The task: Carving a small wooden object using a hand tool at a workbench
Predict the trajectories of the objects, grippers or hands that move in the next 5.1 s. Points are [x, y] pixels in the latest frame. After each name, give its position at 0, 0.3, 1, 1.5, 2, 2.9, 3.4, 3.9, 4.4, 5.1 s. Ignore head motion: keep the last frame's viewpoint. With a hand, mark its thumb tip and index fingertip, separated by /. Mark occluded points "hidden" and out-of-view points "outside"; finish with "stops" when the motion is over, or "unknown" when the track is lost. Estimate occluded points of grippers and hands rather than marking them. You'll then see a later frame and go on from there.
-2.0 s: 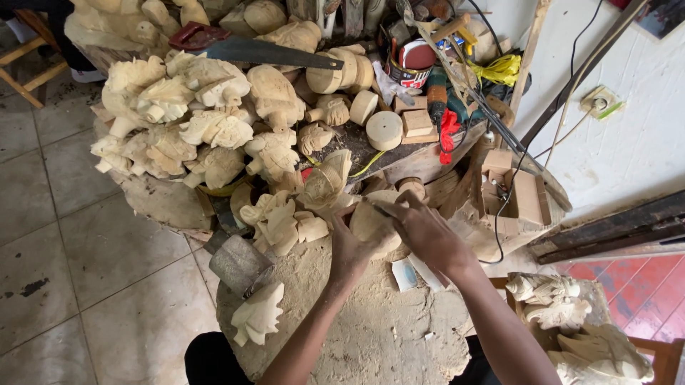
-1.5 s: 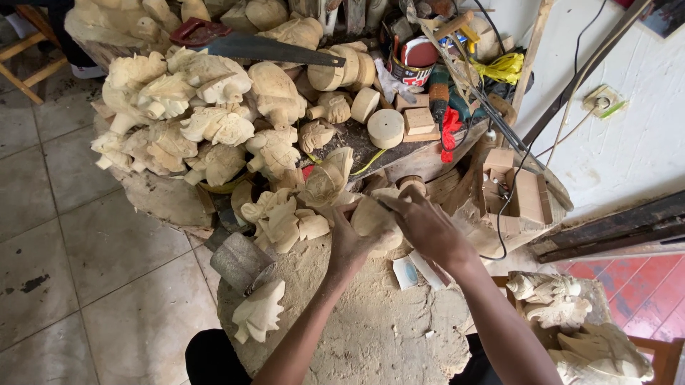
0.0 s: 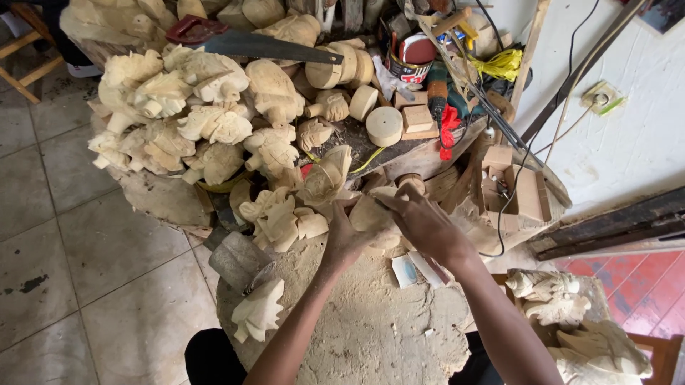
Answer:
rounded wooden block with a peg: [372, 214] [375, 213] [383, 215] [383, 215] [392, 211] [383, 213] [389, 213] stops
black carving knife: [390, 207] [396, 211] [411, 218] [401, 213] [411, 230] [436, 230] [422, 217] [423, 210] [422, 213] [418, 213]
left hand: [384, 230]/[354, 202] [387, 232]/[357, 202] [388, 241]/[364, 193] [396, 240]/[366, 192] [398, 236]/[372, 186] [383, 246]/[354, 178] [397, 239]/[366, 188] [400, 244]/[372, 189] [405, 251]/[378, 202] [406, 247]/[372, 185]
right hand: [393, 214]/[379, 202] [402, 217]/[387, 204] [420, 231]/[403, 210] [408, 223]/[395, 210] [418, 244]/[404, 226] [439, 242]/[431, 219] [421, 230]/[414, 213] [421, 217]/[413, 206] [425, 226]/[414, 213] [418, 225]/[410, 208]

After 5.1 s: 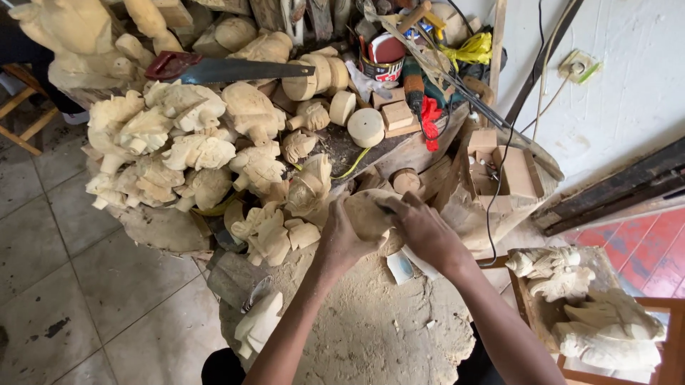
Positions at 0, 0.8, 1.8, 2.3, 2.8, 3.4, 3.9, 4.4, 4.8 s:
rounded wooden block with a peg: [369, 216] [371, 219] [367, 228] [367, 231] [364, 230] [355, 238] [352, 246] [357, 255] [359, 259]
black carving knife: [392, 212] [386, 219] [420, 209] [401, 224] [395, 219] [406, 228] [408, 240] [415, 252] [415, 252]
left hand: [386, 246]/[346, 191] [383, 253]/[355, 208] [364, 260]/[348, 201] [363, 258]/[345, 203] [360, 258]/[342, 204] [355, 267]/[334, 208] [352, 281]/[326, 235] [359, 290]/[360, 263] [377, 306]/[370, 271]
right hand: [393, 223]/[383, 208] [390, 227]/[378, 218] [423, 235]/[420, 206] [414, 255]/[405, 217] [413, 249]/[396, 204] [431, 253]/[412, 212] [431, 262]/[409, 238] [393, 279]/[395, 266] [398, 278]/[398, 272]

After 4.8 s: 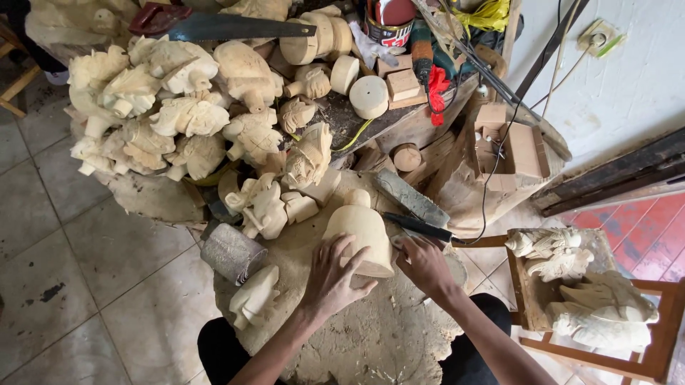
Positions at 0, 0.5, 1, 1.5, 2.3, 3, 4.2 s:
small piece of sandpaper: [398, 243] [381, 226] [358, 224] [350, 234] [360, 222] [349, 241] [355, 222]
left hand: [375, 283]/[369, 248] [367, 263]/[354, 206] [367, 270]/[343, 202] stops
right hand: [397, 255]/[397, 249] [398, 238]/[387, 233] [367, 230]/[352, 220] [358, 244]/[340, 238] [369, 231]/[351, 222] [356, 252]/[340, 247] [366, 235]/[349, 229]

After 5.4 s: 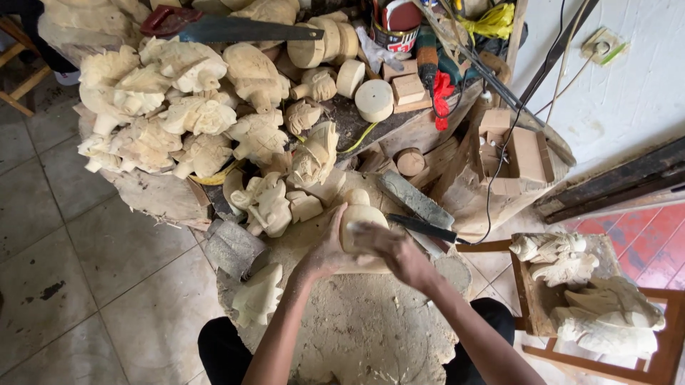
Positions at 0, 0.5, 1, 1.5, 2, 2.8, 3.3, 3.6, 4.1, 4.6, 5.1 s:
small piece of sandpaper: [356, 230] [355, 230] [353, 229] [353, 226] [352, 229] [351, 231] [353, 217] [349, 226] [349, 217] [356, 217] [359, 217]
left hand: [369, 264]/[348, 207] [369, 265]/[345, 205] [372, 262]/[349, 206] [371, 263]/[348, 208] [368, 264]/[345, 206] [366, 269]/[344, 210] [362, 268]/[346, 224] [367, 263]/[346, 212] [372, 261]/[346, 206] [369, 258]/[333, 193] [367, 269]/[342, 218]
right hand: [370, 239]/[353, 236] [370, 241]/[354, 236] [361, 243]/[353, 244] [364, 237]/[352, 232] [367, 243]/[353, 238] [367, 242]/[353, 239] [367, 235]/[351, 231] [363, 241]/[350, 236] [357, 231]/[349, 230] [363, 232]/[352, 230] [366, 246]/[355, 238]

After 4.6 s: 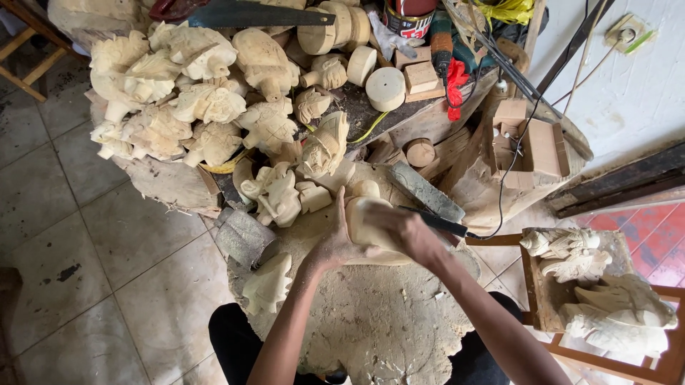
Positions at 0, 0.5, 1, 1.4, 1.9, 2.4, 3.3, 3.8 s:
small piece of sandpaper: [368, 211] [371, 212] [374, 203] [360, 227] [357, 228] [360, 220] [365, 221] [374, 204]
left hand: [380, 252]/[344, 186] [377, 262]/[352, 210] [376, 256]/[354, 197] [374, 255]/[354, 202] [373, 251]/[353, 201] [367, 243]/[346, 203] [379, 256]/[350, 199] [387, 248]/[351, 196]
right hand: [375, 227]/[364, 225] [377, 241]/[367, 232] [383, 226]/[370, 221] [376, 236]/[365, 233] [371, 238]/[359, 231] [363, 237]/[358, 228] [373, 238]/[362, 233] [371, 217]/[380, 214]

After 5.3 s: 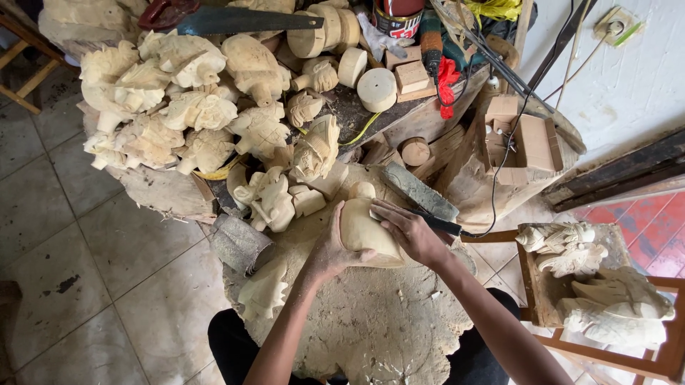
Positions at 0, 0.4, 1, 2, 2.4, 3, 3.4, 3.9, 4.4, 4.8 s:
small piece of sandpaper: [376, 212] [371, 209] [366, 211] [360, 219] [346, 223] [350, 235] [382, 210] [367, 224] [373, 215] [374, 215]
left hand: [374, 255]/[343, 201] [377, 256]/[346, 202] [376, 261]/[345, 208] [380, 256]/[346, 201] [411, 246]/[382, 196] [378, 257]/[348, 206] [377, 258]/[344, 206] [376, 257]/[340, 203] [380, 257]/[366, 193] [385, 256]/[357, 198]
right hand: [381, 225]/[369, 212] [372, 234]/[367, 228] [371, 230]/[362, 226] [363, 246]/[359, 238] [356, 241]/[353, 232] [358, 242]/[354, 237] [386, 230]/[379, 230] [375, 240]/[368, 238] [378, 232]/[367, 226] [383, 235]/[373, 226]

